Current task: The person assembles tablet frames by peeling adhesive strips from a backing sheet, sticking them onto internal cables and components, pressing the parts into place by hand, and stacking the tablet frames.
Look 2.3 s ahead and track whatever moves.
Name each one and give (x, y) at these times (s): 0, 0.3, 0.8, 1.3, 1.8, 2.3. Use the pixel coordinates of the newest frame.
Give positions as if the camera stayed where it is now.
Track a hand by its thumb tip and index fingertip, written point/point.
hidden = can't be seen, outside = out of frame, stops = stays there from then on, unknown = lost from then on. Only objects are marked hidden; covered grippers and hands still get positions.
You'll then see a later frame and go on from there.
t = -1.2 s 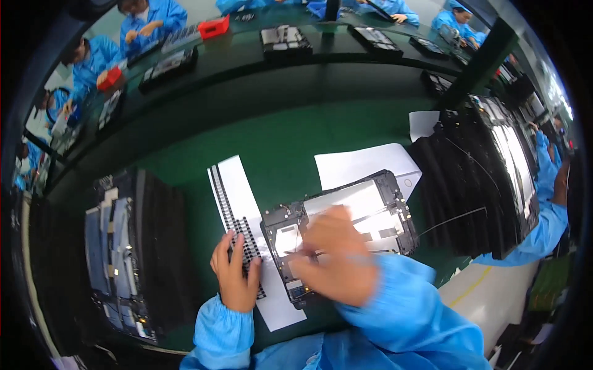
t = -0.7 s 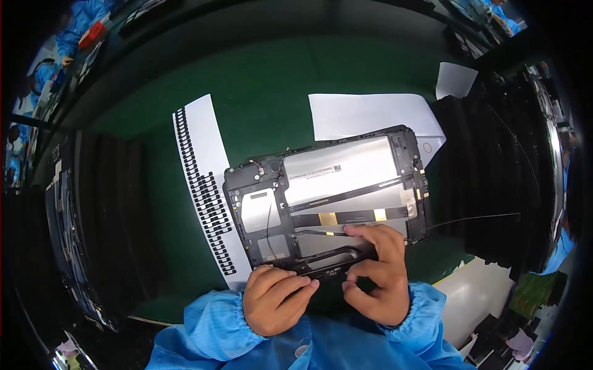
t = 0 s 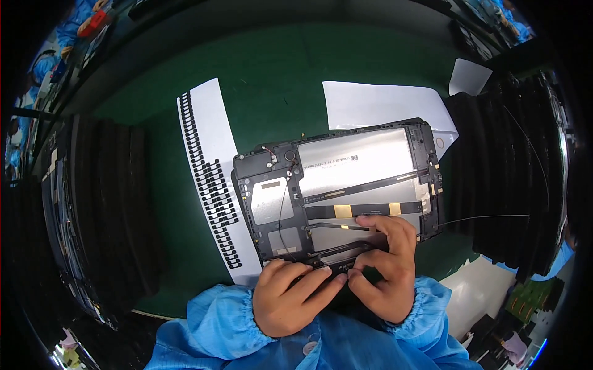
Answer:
left hand: (323, 291)/(336, 277) (321, 288)/(335, 272) (326, 284)/(337, 270) (319, 283)/(333, 274) (239, 206)/(225, 183) (238, 200)/(220, 178)
right hand: (357, 274)/(363, 270) (367, 273)/(369, 268) (356, 271)/(360, 265) (357, 269)/(357, 267) (222, 165)/(224, 159) (206, 192)/(209, 177)

